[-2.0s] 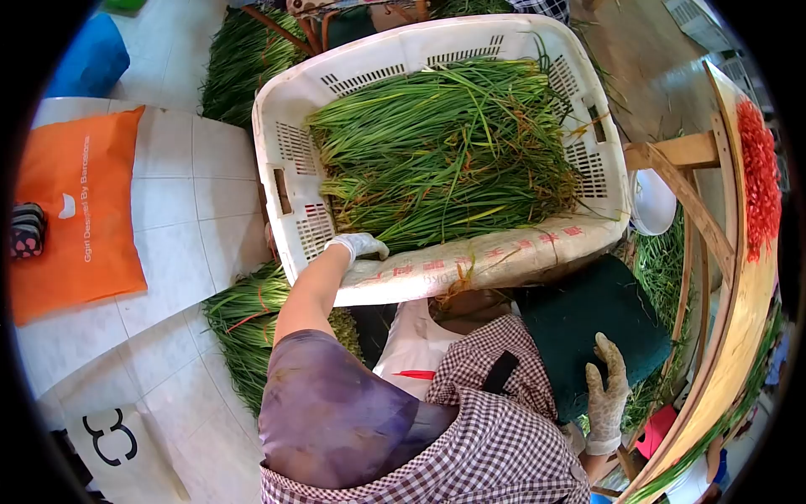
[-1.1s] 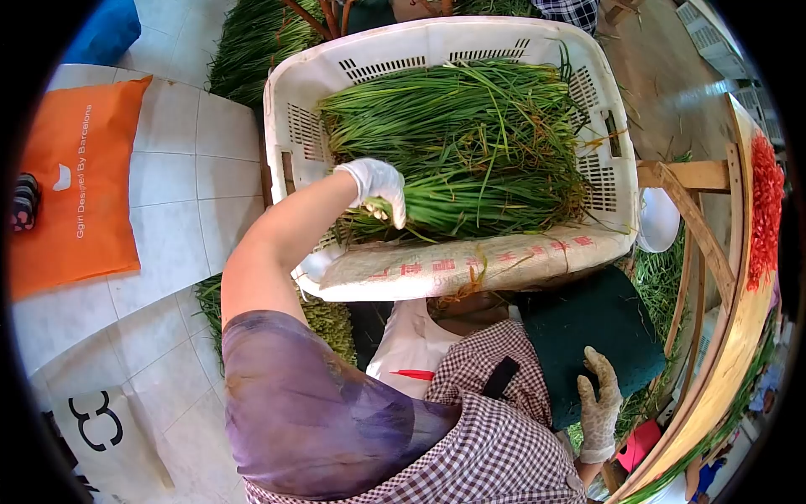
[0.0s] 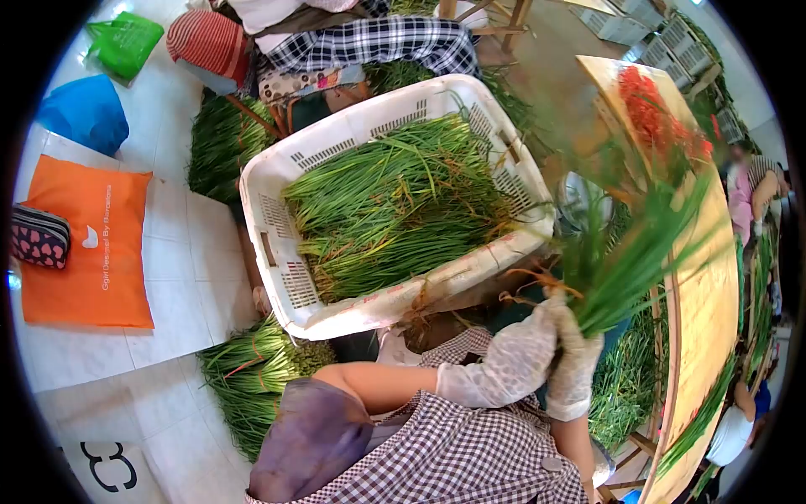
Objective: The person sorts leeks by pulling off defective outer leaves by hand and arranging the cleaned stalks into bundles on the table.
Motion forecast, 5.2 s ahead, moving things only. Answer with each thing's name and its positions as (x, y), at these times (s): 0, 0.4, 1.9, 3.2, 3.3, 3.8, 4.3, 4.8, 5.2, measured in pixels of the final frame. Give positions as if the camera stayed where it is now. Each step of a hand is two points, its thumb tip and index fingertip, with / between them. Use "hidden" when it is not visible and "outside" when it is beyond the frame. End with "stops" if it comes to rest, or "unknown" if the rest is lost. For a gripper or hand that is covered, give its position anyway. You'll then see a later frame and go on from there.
large bunch of green leeks: (623, 258) (728, 368) hidden (713, 429) (699, 419) (703, 402) (699, 362) (688, 357) (687, 393)
left hand: (549, 352)/(554, 294) (632, 408)/(649, 386) unknown
right hand: (558, 308)/(565, 290) (697, 386)/(693, 375) unknown

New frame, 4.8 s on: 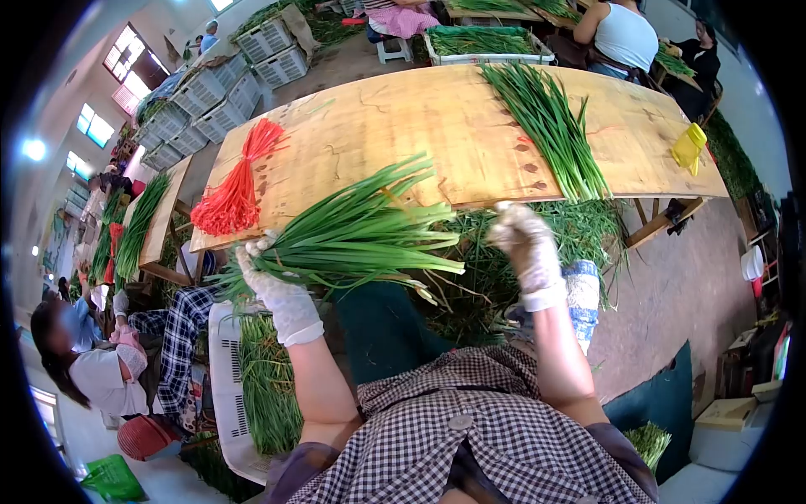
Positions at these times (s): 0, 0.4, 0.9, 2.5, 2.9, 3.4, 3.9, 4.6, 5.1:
large bunch of green leeks: (346, 237) (361, 252) (367, 259) (346, 184) (358, 153) (370, 145) (372, 144) (360, 157) (351, 170)
left hand: (239, 246)/(256, 254) (258, 236)/(277, 239) (276, 242)/(285, 240) (259, 225)/(257, 202) (237, 171)/(249, 150) (270, 143)/(272, 131) (260, 153)/(276, 134) (241, 162)/(262, 138) (250, 152)/(271, 140)
right hand: (504, 213)/(497, 217) (443, 236)/(443, 224) (568, 216)/(553, 217) (467, 253)/(483, 208) (452, 237)/(449, 232) (450, 195)/(457, 163) (431, 244)/(428, 201) (443, 235)/(433, 226) (464, 213)/(454, 205)

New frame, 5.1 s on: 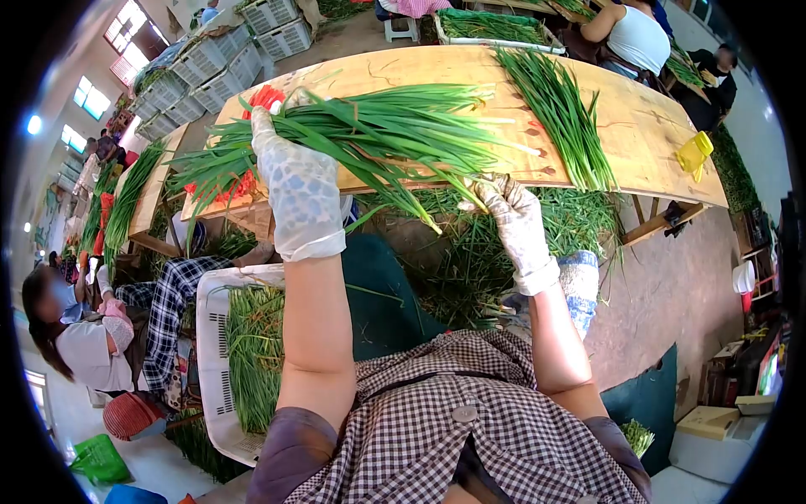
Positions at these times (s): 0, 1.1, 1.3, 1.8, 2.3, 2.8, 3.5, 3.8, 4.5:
large bunch of green leeks: (365, 132) (351, 126) (358, 122) (362, 129) (370, 142) (347, 163) (372, 209) (386, 232) (375, 229)
left hand: (256, 108)/(280, 97) (225, 121)/(245, 107) (229, 121)/(246, 107) (239, 130)/(255, 118) (249, 135)/(261, 122) (222, 150)/(235, 148) (259, 168)/(272, 173) (291, 168)/(302, 178) (267, 181)/(277, 188)
right hand: (479, 188)/(469, 178) (501, 273)/(507, 262) (447, 253)/(455, 204) (459, 214)/(448, 213) (474, 194)/(447, 190) (510, 238)/(511, 216) (487, 197)/(486, 200) (518, 230)/(512, 228) (490, 215)/(488, 203)

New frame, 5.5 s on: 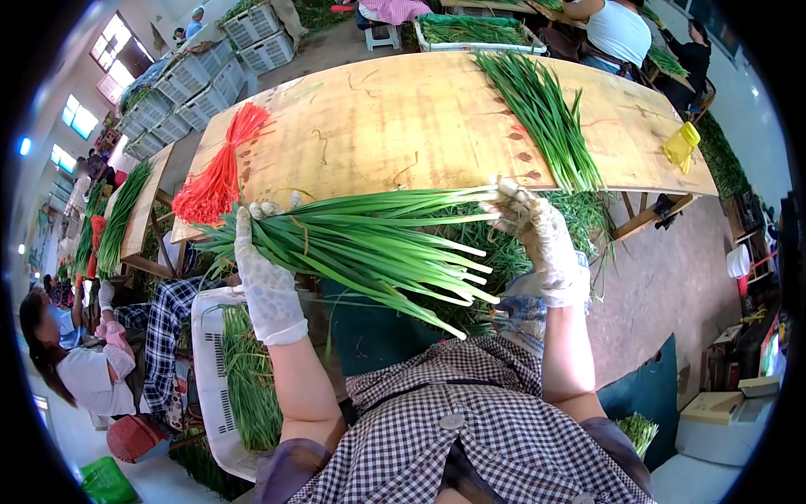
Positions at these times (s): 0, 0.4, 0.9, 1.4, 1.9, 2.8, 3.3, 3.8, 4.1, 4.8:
large bunch of green leeks: (353, 243) (361, 245) (339, 251) (317, 224) (320, 221) (269, 275) (234, 297) (352, 169) (378, 123) (378, 123)
left hand: (239, 209)/(252, 214) (245, 210)/(258, 218) (222, 209)/(234, 218) (195, 212)/(205, 215) (203, 207)/(213, 210) (139, 257)/(146, 265) (117, 279)/(120, 270) (281, 74)/(283, 65) (279, 112)/(276, 109) (387, 235)/(390, 230)
right hand: (510, 202)/(499, 183) (463, 213)/(460, 212) (551, 223)/(547, 228) (471, 238)/(464, 220) (427, 245)/(417, 230) (566, 199)/(559, 195) (487, 208)/(494, 196) (471, 147)/(459, 143) (493, 156)/(496, 144) (406, 234)/(409, 229)

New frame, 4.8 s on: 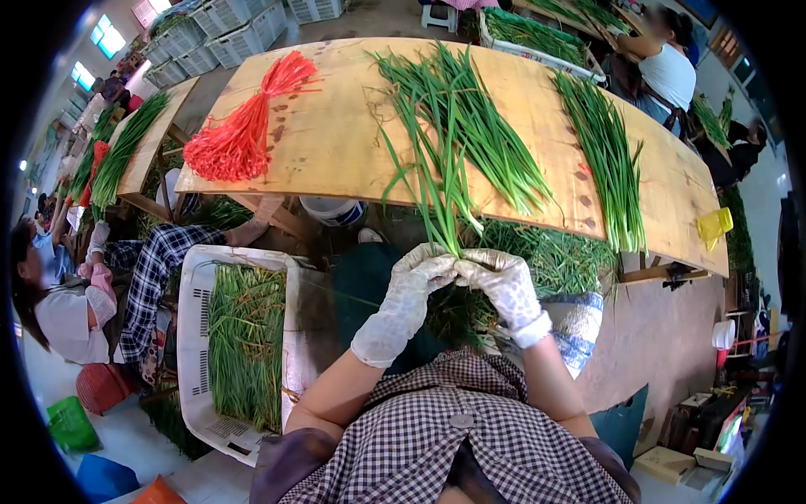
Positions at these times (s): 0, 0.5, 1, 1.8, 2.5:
small handful of leek stalks: (431, 195) (406, 205) (398, 210) (380, 210) (339, 251)
single long leek leaf: hidden hidden (432, 271) (458, 274) hidden
left hand: (441, 253)/(443, 247) (426, 241)/(425, 234) (412, 235)/(412, 233) (406, 240)/(398, 228) (370, 226)/(395, 238)
right hand: (466, 261)/(466, 253) (492, 318)/(495, 313) (469, 298)/(471, 289) (484, 338)/(479, 338) (513, 208)/(506, 212)

